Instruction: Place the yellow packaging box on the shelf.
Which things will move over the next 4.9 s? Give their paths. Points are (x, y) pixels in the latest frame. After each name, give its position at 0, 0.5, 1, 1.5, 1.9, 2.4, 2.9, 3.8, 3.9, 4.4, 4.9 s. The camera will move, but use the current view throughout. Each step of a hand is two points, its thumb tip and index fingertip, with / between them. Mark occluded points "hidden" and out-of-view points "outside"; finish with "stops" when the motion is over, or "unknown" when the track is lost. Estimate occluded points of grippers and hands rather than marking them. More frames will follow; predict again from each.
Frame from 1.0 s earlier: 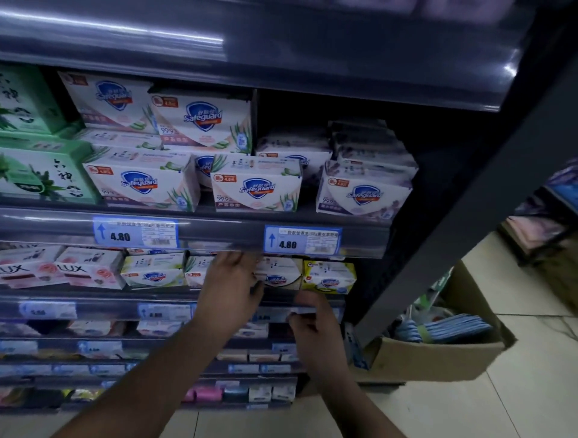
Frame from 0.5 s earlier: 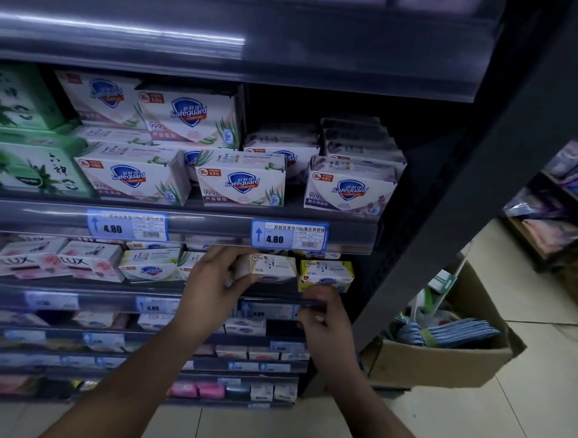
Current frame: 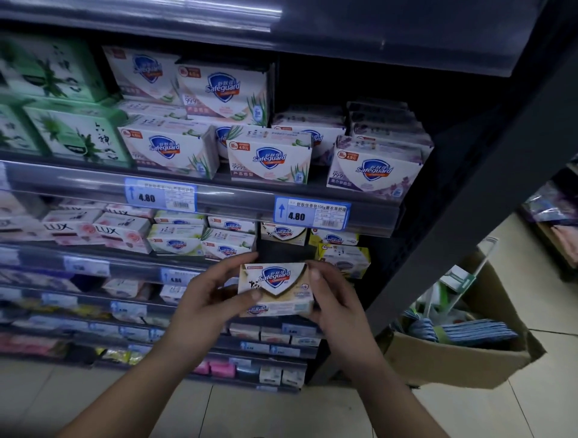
white and beige Safeguard soap box: (275, 288) (272, 281) (265, 283) (270, 274) (287, 254) (281, 253) stops
yellow Safeguard soap box: (344, 259) (344, 259) (344, 259) (344, 259) (344, 259) (344, 259) (344, 259) (333, 282) (320, 285) (292, 285) (267, 310)
left hand: (258, 295)/(256, 255) (241, 290)/(243, 262) (241, 295)/(248, 267) (260, 288)/(249, 263) (260, 281)/(258, 247) (261, 290)/(256, 255) (290, 303)/(296, 269) (313, 285)/(302, 272) (297, 277)/(286, 272) (262, 283)/(264, 257) (240, 272)/(257, 283)
right hand: (306, 273)/(300, 262) (307, 270)/(283, 284) (274, 306)/(294, 256) (294, 293)/(294, 279) (303, 287)/(313, 257) (292, 292)/(299, 261) (336, 300)/(344, 282) (359, 289)/(357, 278) (346, 293)/(348, 276) (325, 277)/(318, 282) (306, 289)/(288, 283)

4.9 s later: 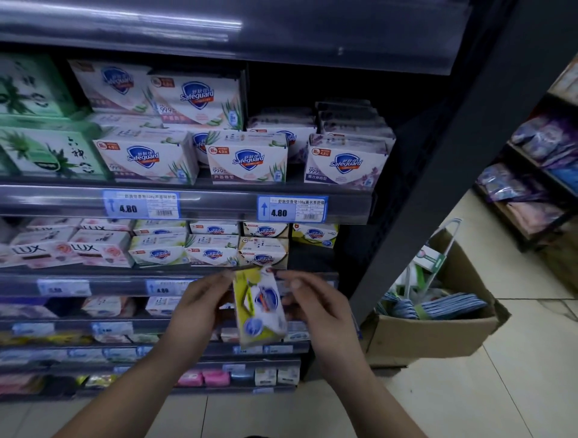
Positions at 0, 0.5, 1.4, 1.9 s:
yellow Safeguard soap box: (259, 305) (273, 281) (325, 250) (312, 250)
left hand: (229, 273)/(247, 281) (245, 294)/(240, 257) (312, 285)/(296, 243) (291, 297)/(282, 260)
right hand: (294, 281)/(277, 277) (281, 301)/(280, 284) (336, 280)/(337, 254) (325, 273)/(330, 252)

